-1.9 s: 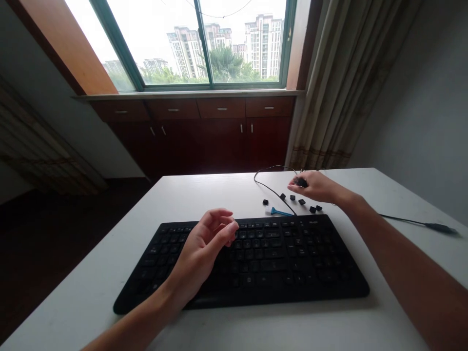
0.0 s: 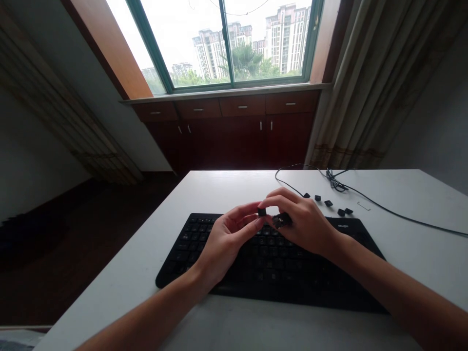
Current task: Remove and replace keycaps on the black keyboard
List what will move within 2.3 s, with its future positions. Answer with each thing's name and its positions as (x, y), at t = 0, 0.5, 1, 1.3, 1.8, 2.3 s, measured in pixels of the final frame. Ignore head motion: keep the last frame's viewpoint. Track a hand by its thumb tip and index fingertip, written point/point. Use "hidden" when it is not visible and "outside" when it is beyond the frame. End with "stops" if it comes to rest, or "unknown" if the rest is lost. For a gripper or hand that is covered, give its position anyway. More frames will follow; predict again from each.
black screwdriver: (282, 220) (288, 216) (288, 214) (289, 213) (294, 208) (334, 186)
black keycap: (262, 212) (261, 210) (263, 214) (264, 214) (268, 209) (317, 197)
left hand: (264, 221)/(263, 204) (258, 213)/(259, 204) (259, 213)/(260, 204) (259, 214)/(260, 204) (259, 215)/(259, 203) (267, 227)/(269, 216)
right hand: (272, 219)/(262, 209) (266, 220)/(261, 208) (269, 219)/(265, 212) (271, 220)/(267, 212) (274, 214)/(270, 207) (320, 205)/(312, 196)

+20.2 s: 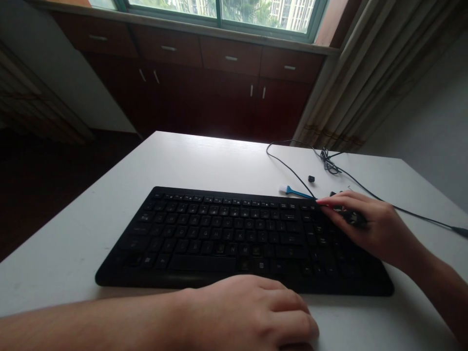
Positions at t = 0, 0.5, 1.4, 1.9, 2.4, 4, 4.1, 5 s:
black screwdriver: (352, 216) (354, 216) (357, 231) (359, 229) (359, 231) hidden (372, 173) (322, 183)
black keycap: (320, 205) (321, 204) (317, 216) (318, 216) (319, 218) hidden hidden hidden
right hand: (329, 214)/(321, 204) (328, 215)/(320, 202) (330, 227)/(322, 224) (332, 225)/(320, 220) (332, 225)/(325, 221) unknown

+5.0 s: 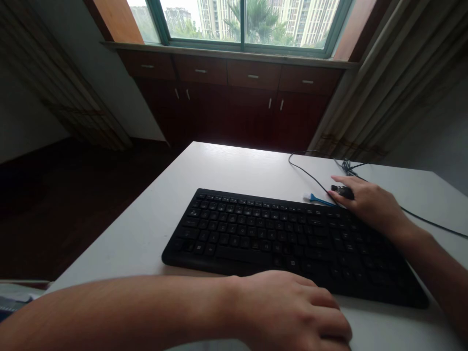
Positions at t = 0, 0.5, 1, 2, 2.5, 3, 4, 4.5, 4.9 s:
black screwdriver: (346, 192) (348, 191) (348, 192) (324, 286) (312, 294) (313, 293) (315, 296) (307, 266) (315, 261)
black keycap: (333, 187) (335, 187) (336, 186) (289, 247) (279, 263) (278, 260) hidden hidden hidden
left hand: outside outside outside (225, 205)/(238, 195) (247, 240)/(262, 234) (250, 246)/(265, 241) (251, 248)/(266, 245) (254, 247)/(264, 241) (253, 248)/(261, 243)
right hand: (331, 191)/(332, 177) (336, 191)/(333, 179) (341, 191)/(336, 182) (304, 259)/(292, 253) (295, 271)/(281, 267) (291, 272)/(281, 256) (292, 279)/(286, 272) (267, 254)/(303, 298) (265, 240)/(294, 287)

